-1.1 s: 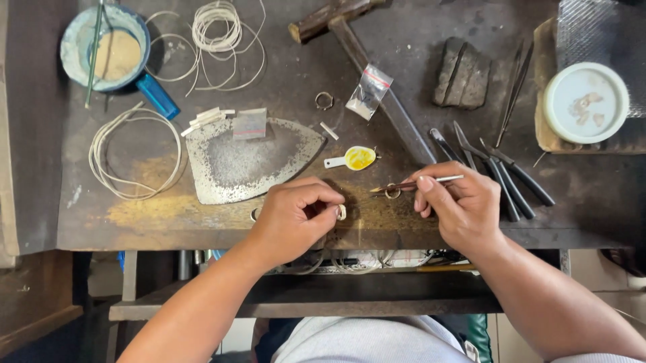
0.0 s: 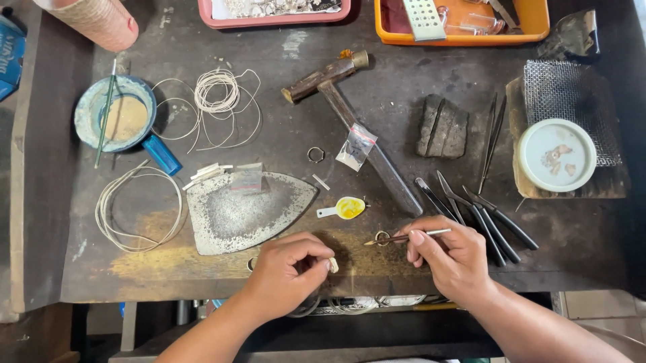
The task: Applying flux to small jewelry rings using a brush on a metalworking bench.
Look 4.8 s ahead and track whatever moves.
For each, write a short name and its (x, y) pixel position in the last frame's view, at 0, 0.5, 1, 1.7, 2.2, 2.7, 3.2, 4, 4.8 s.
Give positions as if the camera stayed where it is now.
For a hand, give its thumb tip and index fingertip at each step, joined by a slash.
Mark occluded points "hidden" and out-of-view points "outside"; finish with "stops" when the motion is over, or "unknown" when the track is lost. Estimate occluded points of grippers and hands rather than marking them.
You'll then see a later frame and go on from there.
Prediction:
small pale metal ring: (333, 265) (332, 266) (333, 266) (331, 278) (328, 290) (329, 288) (322, 258) stops
thin brown and silver brush: (407, 237) (405, 239) (408, 236) (396, 237) (376, 234) (372, 234) (382, 233) (377, 245) (377, 244)
left hand: (327, 261)/(334, 260) (325, 263)/(333, 261) (326, 266)/(333, 263) (326, 271)/(330, 275) (322, 283)/(325, 287) (323, 282)/(330, 283) (316, 255)/(320, 259) (317, 256)/(322, 254) (317, 255)/(321, 253)
right hand: (413, 233)/(403, 235) (410, 233)/(401, 236) (414, 230)/(404, 233) (400, 230)/(396, 230) (376, 235)/(377, 229) (371, 233)/(373, 229) (386, 232)/(387, 230) (379, 245)/(379, 238) (379, 244)/(377, 236)

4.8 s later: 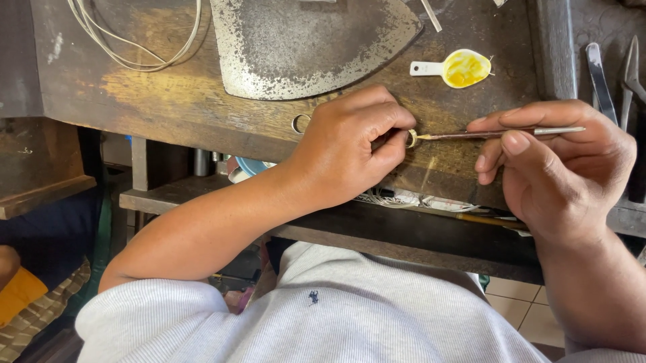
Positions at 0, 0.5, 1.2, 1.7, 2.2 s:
right hand: (508, 134)/(502, 121) (506, 133)/(500, 125) (508, 135)/(502, 126) (521, 128)/(507, 130) (515, 132)/(504, 128)

